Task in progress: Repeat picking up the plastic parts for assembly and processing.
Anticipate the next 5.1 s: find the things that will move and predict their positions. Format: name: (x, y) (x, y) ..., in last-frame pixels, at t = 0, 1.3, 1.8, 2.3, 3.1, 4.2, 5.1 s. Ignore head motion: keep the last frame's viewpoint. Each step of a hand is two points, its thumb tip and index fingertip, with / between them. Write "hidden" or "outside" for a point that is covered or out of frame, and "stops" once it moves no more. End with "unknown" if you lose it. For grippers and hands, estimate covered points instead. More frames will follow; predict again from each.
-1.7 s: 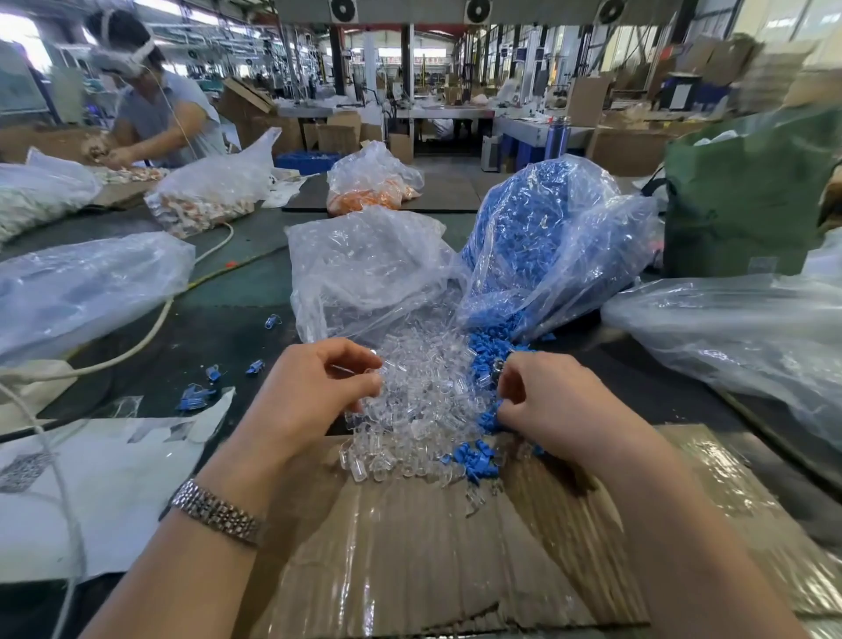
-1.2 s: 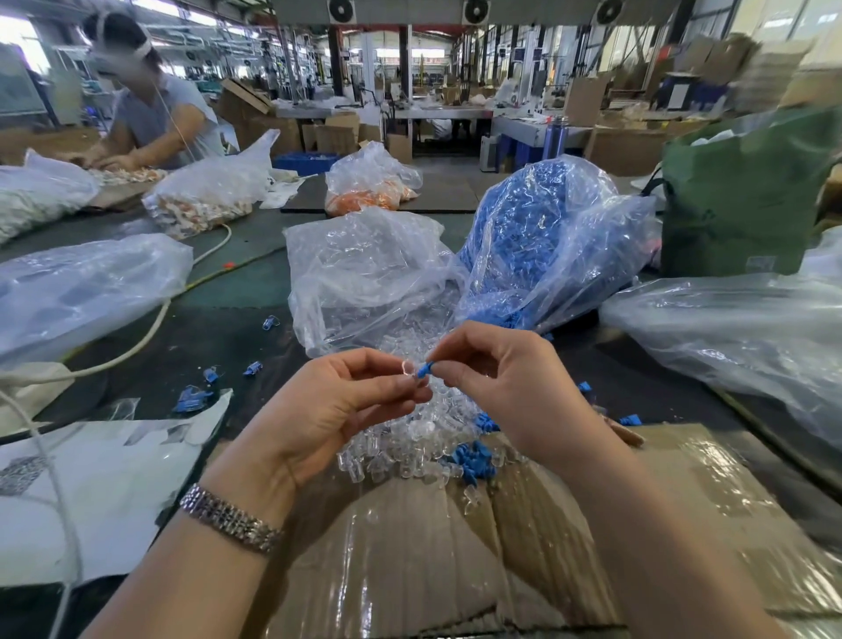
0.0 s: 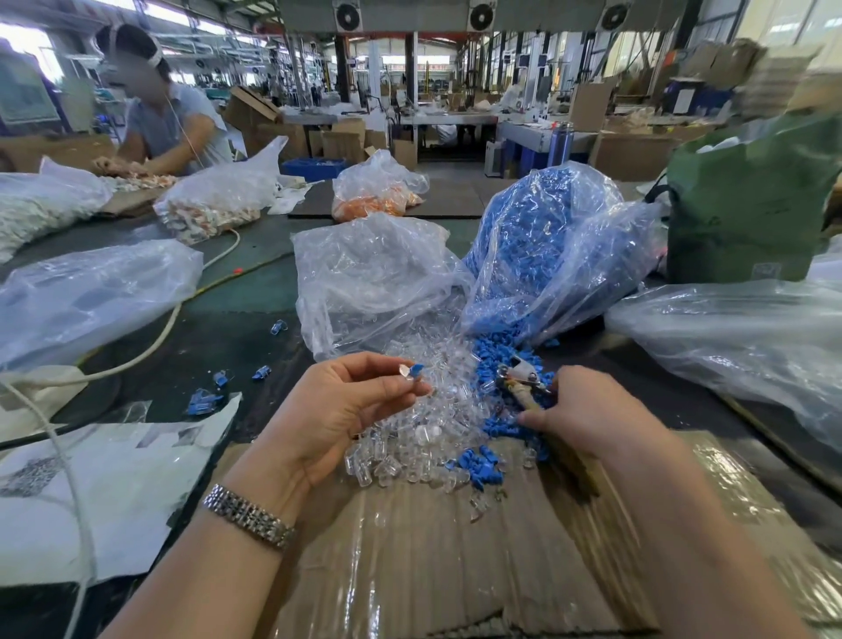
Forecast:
metal pliers with worn handles: (529, 399) (453, 398) (541, 377) (526, 388) (575, 472) (527, 397) (463, 392)
small blue plastic part: hidden hidden hidden hidden hidden (428, 375) (408, 349)
small clear plastic part: hidden hidden hidden (373, 363) (415, 379) (418, 378) (402, 357)
left hand: (406, 389)/(412, 372) (405, 375)/(410, 355) (341, 396)/(352, 378) (372, 376)/(371, 362) (416, 391)/(424, 375) (416, 393)/(425, 377) (402, 368)/(410, 346)
right hand: (513, 416)/(561, 411) (422, 403)/(442, 443) (517, 385)/(558, 391) (500, 401)/(543, 374) (472, 375)/(477, 379) (509, 410)/(554, 389) (443, 412)/(446, 435)

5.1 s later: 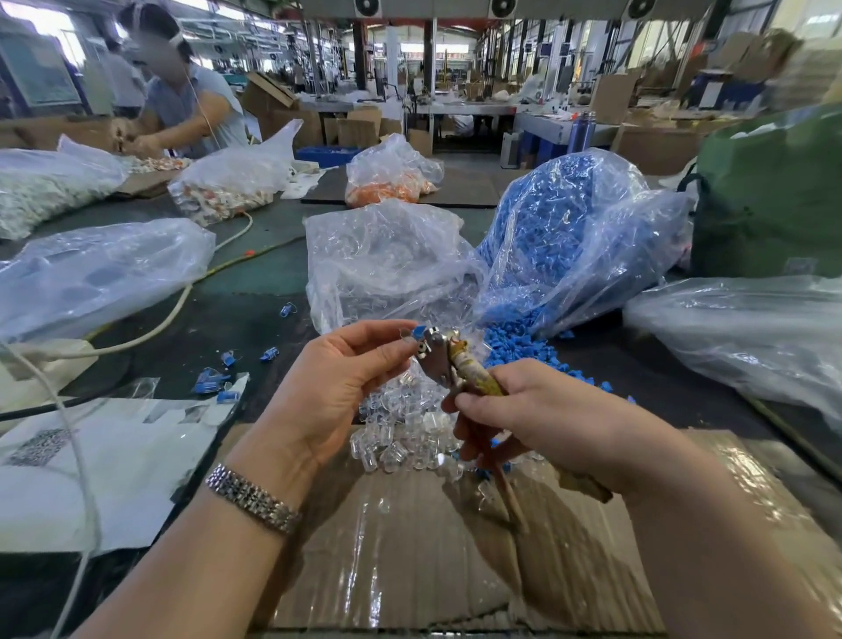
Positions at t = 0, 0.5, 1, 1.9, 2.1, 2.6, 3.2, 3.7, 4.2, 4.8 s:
metal pliers with worn handles: (474, 378) (463, 379) (520, 347) (519, 363) (519, 363) (519, 363) (519, 363) (549, 355) (490, 374) (465, 381)
small blue plastic part: hidden hidden hidden hidden hidden (445, 365) (437, 366) (418, 346) (415, 331) (424, 342)
small clear plastic part: hidden hidden hidden hidden (413, 376) (429, 370) (426, 368) (412, 353) (406, 338) hidden
left hand: (411, 351)/(420, 329) (419, 354)/(422, 333) (329, 338)/(331, 322) (390, 383)/(384, 370) (406, 382)/(408, 369) (424, 387)/(436, 370) (423, 385)/(436, 366) (413, 367)/(419, 352) (408, 351)/(414, 330) (422, 357)/(423, 337)
right hand: (452, 399)/(454, 423) (432, 385)/(446, 431) (484, 353)/(511, 392) (486, 427)/(507, 421) (499, 415)/(501, 416) (453, 362)/(451, 362) (498, 352)/(520, 338) (545, 367)/(571, 394) (474, 393)/(478, 420) (433, 384)/(455, 428)

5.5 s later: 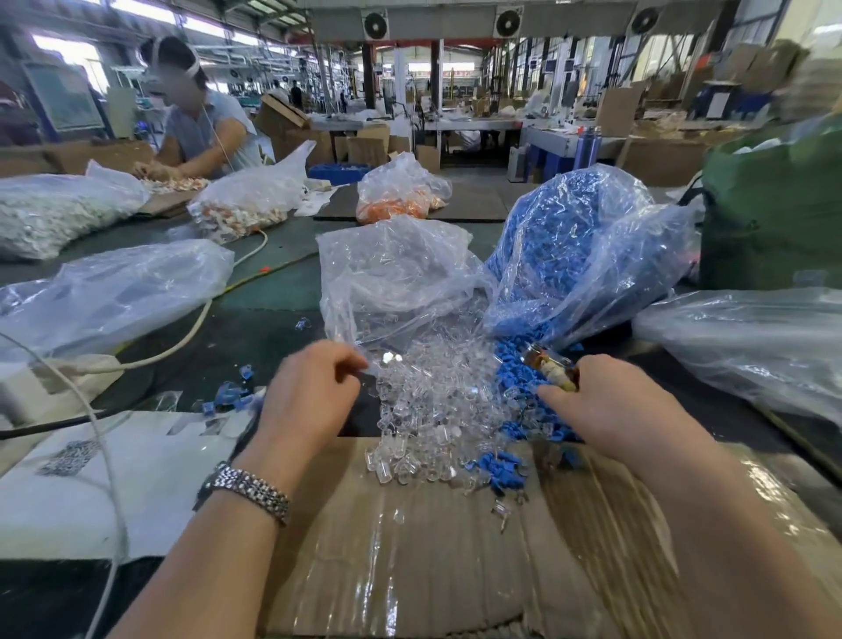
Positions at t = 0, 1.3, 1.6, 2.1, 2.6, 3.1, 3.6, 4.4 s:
metal pliers with worn handles: (556, 374) hidden hidden (656, 446) (656, 446) (553, 399) (501, 388) (483, 394)
small blue plastic part: hidden hidden hidden (455, 382) (462, 379) (447, 365) (434, 346) (441, 360)
small clear plastic part: hidden (429, 376) (450, 382) (450, 384) (454, 384) (438, 369) (425, 351) hidden
left hand: (346, 372)/(367, 358) (418, 382)/(428, 372) (437, 388)/(451, 374) (444, 389)/(459, 379) (449, 397)/(461, 382) (438, 382)/(445, 367) (427, 366)/(435, 345) (441, 375)/(443, 353)
right hand: (539, 382)/(575, 406) (511, 396)/(525, 402) (472, 371)/(465, 364) (462, 384)/(460, 379) (483, 361)/(491, 352) (549, 406)/(585, 422) (487, 422)/(488, 435) (450, 399)/(474, 441)

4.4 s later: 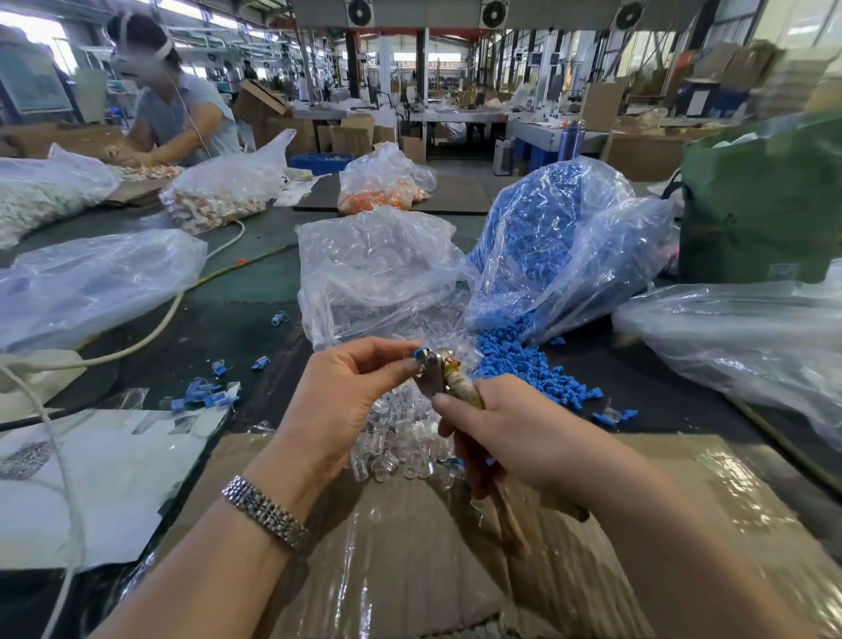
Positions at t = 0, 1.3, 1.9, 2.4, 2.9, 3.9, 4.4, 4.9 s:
metal pliers with worn handles: (462, 390) (502, 371) hidden hidden hidden (526, 397) (492, 381) (470, 393)
small blue plastic part: hidden hidden hidden (454, 358) (441, 377) (428, 361) (416, 343) (424, 354)
small clear plastic part: hidden hidden (406, 370) (430, 372) (440, 383) (419, 367) (405, 347) hidden
left hand: (419, 370)/(422, 348) (371, 391)/(366, 380) (399, 376)/(408, 355) (419, 382)/(422, 367) (429, 398)/(442, 378) (418, 382)/(424, 364) (406, 364)/(417, 345) (423, 372)/(429, 349)
right hand: (429, 395)/(454, 438) (492, 418)/(485, 414) (480, 358)/(482, 362) (455, 363)/(456, 344) (451, 371)/(445, 349) (517, 413)/(554, 416) (468, 405)/(478, 431) (437, 405)/(457, 444)

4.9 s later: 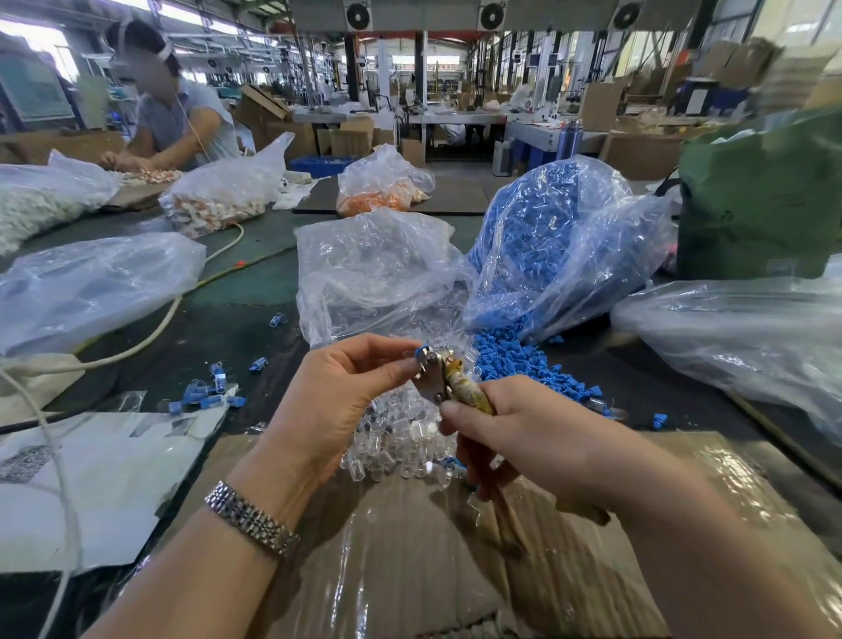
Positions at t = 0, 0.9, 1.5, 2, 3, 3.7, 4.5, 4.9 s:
metal pliers with worn handles: (466, 391) (530, 380) hidden hidden (631, 440) (528, 393) (470, 389) (462, 396)
small blue plastic part: hidden hidden hidden (474, 373) (439, 375) (432, 369) (415, 348) (417, 361)
small clear plastic part: hidden hidden hidden (418, 373) (429, 373) (422, 372) (406, 353) hidden
left hand: (419, 371)/(424, 348) (355, 391)/(363, 371) (352, 378)/(363, 368) (404, 386)/(412, 368) (431, 393)/(443, 370) (427, 382)/(437, 363) (410, 369)/(418, 347) (417, 376)/(423, 351)
right hand: (433, 403)/(454, 443) (507, 389)/(552, 391) (484, 406)/(489, 402) (472, 375)/(481, 373) (445, 374)/(443, 370) (504, 405)/(550, 381) (441, 413)/(464, 446) (433, 402)/(460, 442)

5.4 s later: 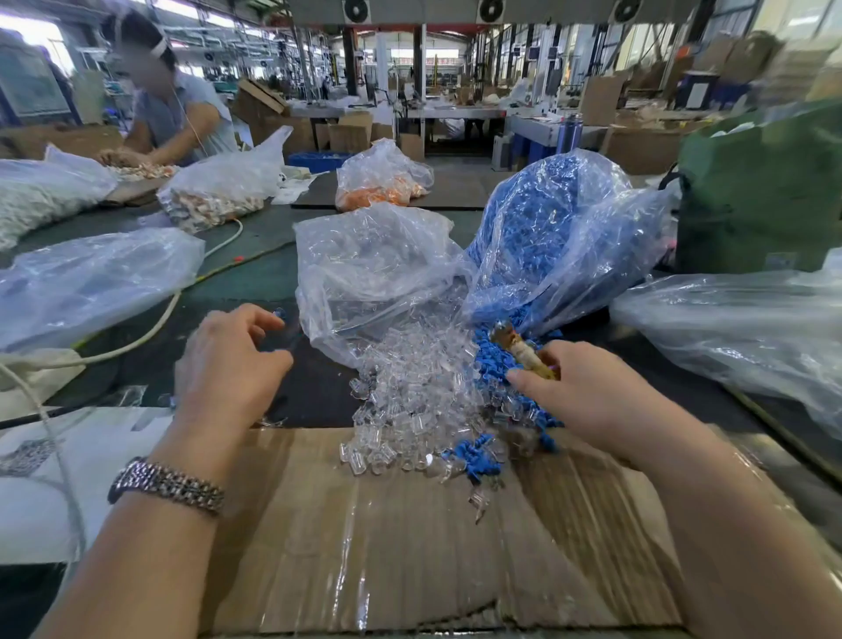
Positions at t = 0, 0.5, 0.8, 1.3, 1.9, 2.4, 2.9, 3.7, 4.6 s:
metal pliers with worn handles: (529, 360) (519, 388) (515, 385) (497, 369) hidden hidden (527, 379) (473, 384) (534, 362)
small blue plastic part: hidden hidden hidden hidden (436, 370) (437, 373) (413, 351) (420, 344) hidden
small clear plastic part: hidden hidden hidden (409, 365) (426, 369) (428, 374) (404, 355) (412, 349) hidden
left hand: (282, 354)/(285, 329) (354, 389)/(369, 382) (360, 372)/(356, 360) (399, 372)/(405, 359) (417, 372)/(436, 370) (426, 388)/(443, 372) (406, 365)/(417, 350) (416, 360)/(424, 340) (289, 360)/(299, 339)
right hand: (504, 371)/(547, 390) (499, 402)/(543, 392) (491, 399)/(505, 374) (476, 431)/(475, 426) (444, 369)/(442, 365) (453, 358)/(455, 337) (526, 385)/(551, 391) (449, 399)/(465, 435) (508, 376)/(553, 392)

